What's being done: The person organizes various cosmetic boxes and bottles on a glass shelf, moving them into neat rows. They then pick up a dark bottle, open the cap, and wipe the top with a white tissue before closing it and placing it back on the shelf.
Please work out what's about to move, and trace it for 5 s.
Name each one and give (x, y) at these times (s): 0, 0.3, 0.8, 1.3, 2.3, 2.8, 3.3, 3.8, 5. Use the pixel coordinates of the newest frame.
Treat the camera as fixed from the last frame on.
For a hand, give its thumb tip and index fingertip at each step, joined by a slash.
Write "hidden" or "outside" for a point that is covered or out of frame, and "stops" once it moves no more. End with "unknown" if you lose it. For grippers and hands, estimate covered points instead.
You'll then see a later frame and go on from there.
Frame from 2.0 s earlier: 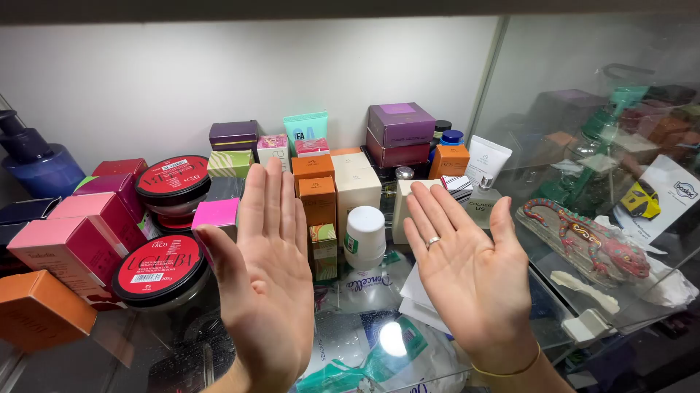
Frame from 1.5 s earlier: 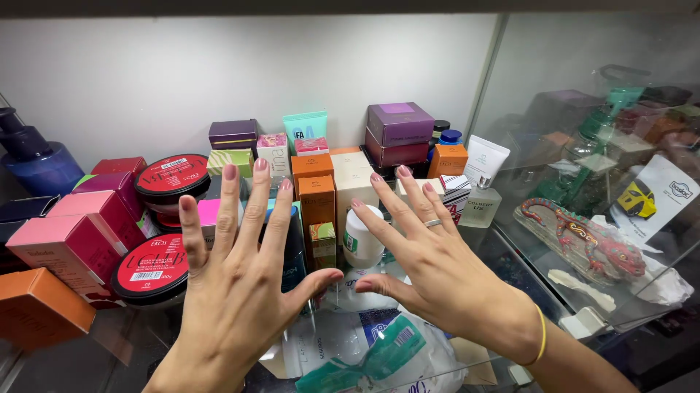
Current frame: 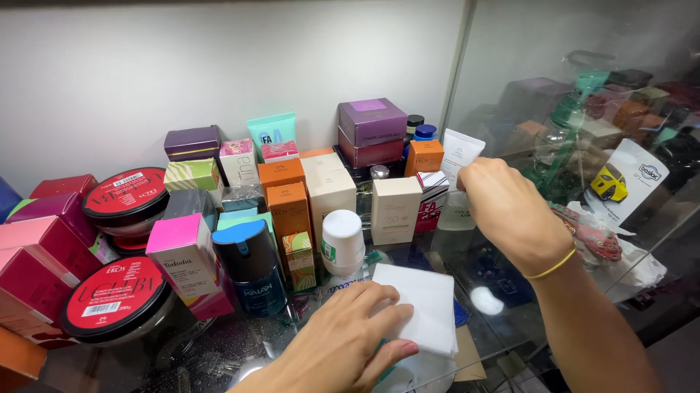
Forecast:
white paper tissues: (418, 306) (423, 289) (453, 315) (448, 309) (458, 258) (468, 263) stops
Colbert US glass perfume bottle: (457, 211) (458, 226) (416, 251) (404, 258) (330, 302) (314, 296) stops
small striped white and red box: (430, 201) (430, 201) (430, 201) (430, 201) (430, 201) (430, 201) (432, 202) (435, 211) (351, 248)
left hand: (414, 348)/(406, 316) (416, 353)/(407, 312) (407, 355)/(430, 335) (393, 295)/(387, 251) (327, 325)/(330, 283) (399, 310)/(381, 287) (374, 365)/(361, 361) (377, 360)/(357, 362) (357, 289)/(313, 212)
right hand: (490, 202)/(487, 206) (476, 205)/(462, 211) (426, 235)/(409, 228) (463, 366)/(425, 323) (441, 328)/(428, 266) (459, 227)/(447, 201) (486, 193)/(455, 184) (467, 196)/(437, 186) (411, 274)/(406, 230)

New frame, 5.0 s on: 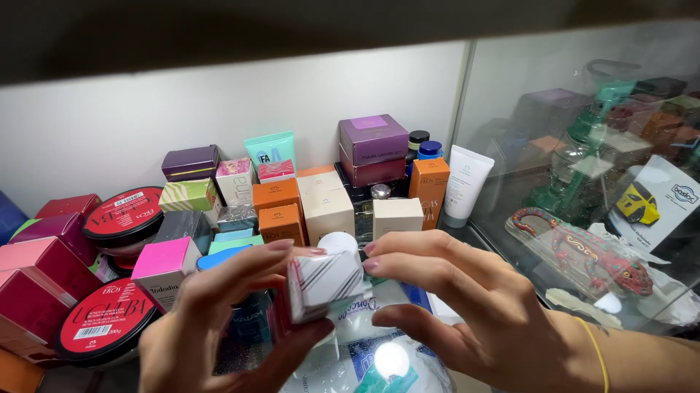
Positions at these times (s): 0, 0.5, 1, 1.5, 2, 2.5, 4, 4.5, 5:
small striped white and red box: (319, 288) (174, 348) (150, 348) (156, 351) stops
round Ekos jar with red lid: (107, 324) (107, 324) (107, 324) (107, 324) (112, 329) (73, 205) (95, 187) stops
Tododia box with magenta top: (167, 273) (167, 273) (167, 273) (167, 273) (167, 273) (167, 273) (93, 287) (100, 286) (75, 266)
left hand: (330, 331)/(279, 249) (179, 370)/(179, 313) (135, 369)/(136, 313) (152, 368)/(131, 289) (151, 371)/(136, 274) (116, 251)/(96, 179) (78, 289)/(91, 238) (84, 276)/(94, 239) (183, 255)/(147, 209)
right hand: (382, 322)/(377, 272) (359, 360)/(370, 349) (358, 367)/(368, 354) (361, 371)/(368, 362) (375, 365)/(364, 362) (372, 371)/(361, 363) (371, 369)/(356, 360) (364, 374)/(355, 361) (372, 374)/(352, 365)

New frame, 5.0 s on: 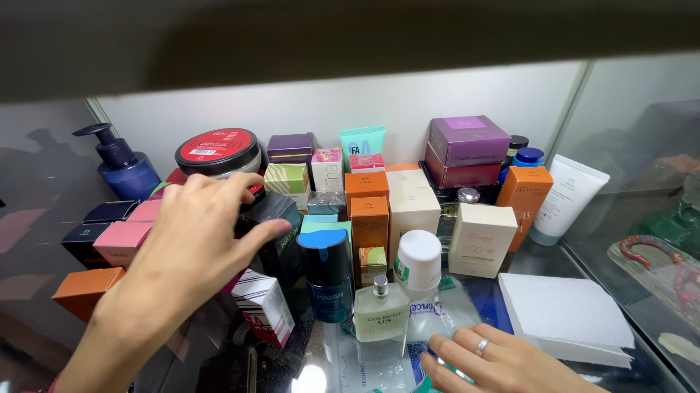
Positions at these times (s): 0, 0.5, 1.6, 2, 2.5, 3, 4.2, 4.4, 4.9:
small striped white and red box: (264, 309) (264, 309) (264, 309) (265, 308) (246, 329) (251, 329) (168, 318) (174, 336) (174, 336)
tall black box: (276, 240) (211, 251) (191, 270) (196, 289) stops
tall green wavy-patterned box: (288, 186) (288, 186) (288, 186) (288, 186) (288, 186) (288, 186) (288, 186) (288, 186) (276, 220)
left hand: (287, 227)/(260, 182) (199, 251)/(215, 206) (228, 299)/(236, 242) (250, 323)/(255, 288) (235, 331)/(254, 294) (237, 325)/(254, 292) (161, 305)/(153, 270) (253, 241)/(252, 214) (295, 223)/(296, 187)
right hand: (445, 373)/(427, 359) (445, 373)/(427, 358) (444, 374)/(425, 358) (437, 369)/(427, 358) (438, 373)/(427, 357) (448, 376)/(432, 366) (436, 377)/(424, 368) (436, 379)/(425, 370) (431, 376)/(425, 366)

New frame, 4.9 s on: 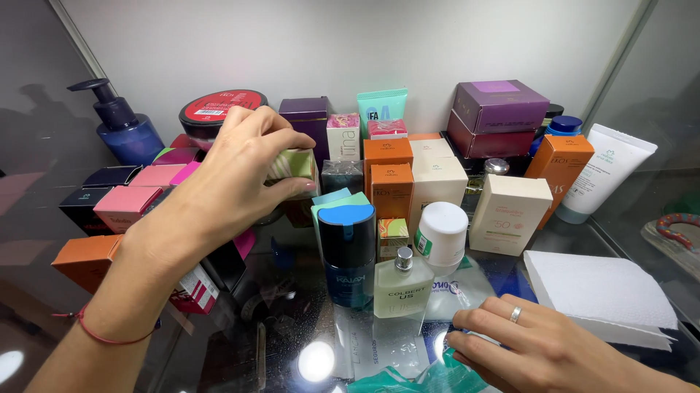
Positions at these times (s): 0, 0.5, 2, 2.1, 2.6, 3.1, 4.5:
tall green wavy-patterned box: (293, 180) (255, 204) (241, 175) stops
dark blue Kaiak bottle: (348, 255) (348, 255) (295, 267) (272, 261) (243, 241) stops
light blue box: (330, 196) (330, 196) (330, 196) (330, 196) (330, 196) (330, 196) (294, 218)
left hand: (310, 189)/(312, 149) (271, 188)/(270, 159) (300, 278)/(315, 213) (283, 268)/(295, 214) (254, 242)/(258, 203) (350, 231)/(316, 202) (268, 195)/(250, 196)
right hand: (458, 353)/(451, 343) (459, 356)/(450, 343) (460, 355)/(450, 343) (461, 355)/(448, 344) (459, 357)/(449, 345) (468, 247)/(439, 239) (294, 195)/(297, 181)

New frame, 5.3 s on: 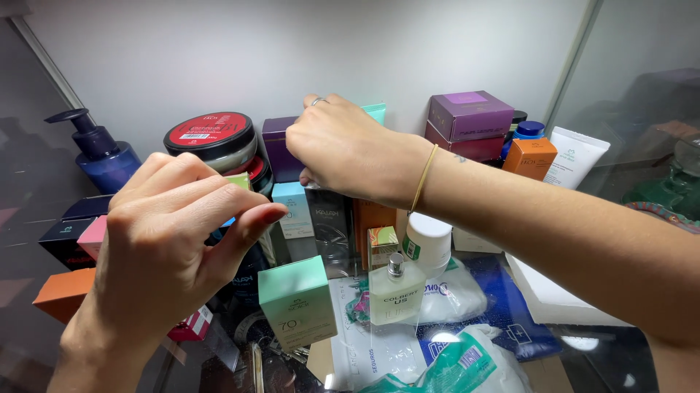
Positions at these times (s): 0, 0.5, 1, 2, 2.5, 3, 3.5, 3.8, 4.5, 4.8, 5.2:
mint green box: (297, 303) (297, 303) (297, 303) (305, 310) (297, 246) (293, 240) stops
dark grey cellophane-wrapped box: (331, 222) (329, 218) (297, 232) (299, 197) stops
white lettered box with pink top: (373, 143) (373, 143) (373, 143) (373, 143) (373, 143) (372, 143) (370, 143) (364, 145) (359, 149) (350, 157) (333, 187)
left hand: (281, 213)/(261, 213) (292, 215)/(258, 223) (277, 203)/(254, 206) (221, 145)/(225, 186) (226, 147)/(231, 189) (239, 157)/(244, 190) (256, 161)/(233, 211) (279, 175)/(257, 206) (351, 257)/(353, 221) (370, 278)/(369, 215) (370, 268)/(364, 218)
right hand: (307, 177)/(323, 161) (321, 215)/(332, 177) (295, 216)/(304, 195) (317, 320)/(320, 277) (296, 234)/(301, 210) (321, 144)/(325, 140) (376, 145)/(363, 131) (370, 144)/(355, 137) (392, 136)/(372, 142) (393, 141)/(374, 145) (341, 168)/(341, 157)

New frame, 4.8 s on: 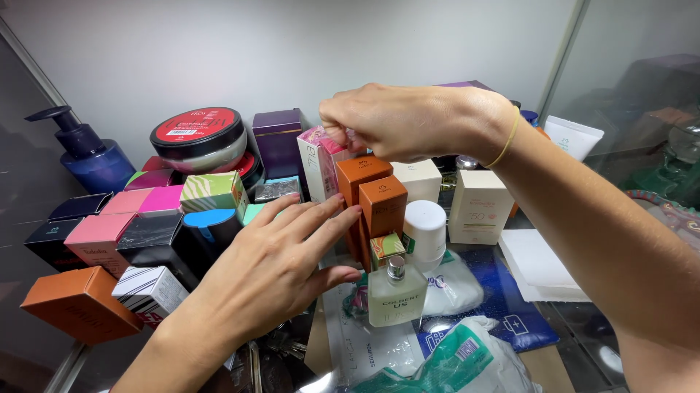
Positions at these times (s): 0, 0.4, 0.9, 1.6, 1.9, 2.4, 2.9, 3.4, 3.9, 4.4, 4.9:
white Una box with floral pink top: (315, 164) (315, 164) (315, 164) (313, 139) (315, 138) (320, 132) stops
white lettered box with pink top: (335, 153) (317, 184) (320, 193) (320, 193) (320, 193) (320, 193) (319, 192) (313, 153) stops
tall orange Iluma box: (357, 180) (357, 180) (357, 180) (357, 180) (357, 180) (357, 180) (357, 180) (357, 180) (338, 220) (331, 216) (327, 213)
slim orange box: (384, 209) (384, 209) (384, 209) (384, 209) (384, 209) (384, 209) (384, 209) (384, 209) (384, 209) (384, 209) (374, 229)
left hand: (359, 276)/(357, 211) (359, 265)/(351, 215) (343, 237)/(333, 194) (330, 225)/(316, 175) (330, 227)/(317, 175) (328, 223)/(311, 165) (337, 231)/(286, 148) (312, 231)/(302, 217) (304, 239)/(302, 189) (309, 243)/(295, 211) (320, 243)/(298, 198)
right hand: (380, 135)/(360, 140) (328, 164)/(328, 153) (305, 123)/(333, 127) (326, 137)/(329, 133) (330, 131)/(330, 131) (301, 119)/(314, 121) (309, 161)/(318, 147) (353, 187)/(351, 164) (342, 195)/(360, 178) (322, 185)/(317, 160) (367, 219)/(389, 201)

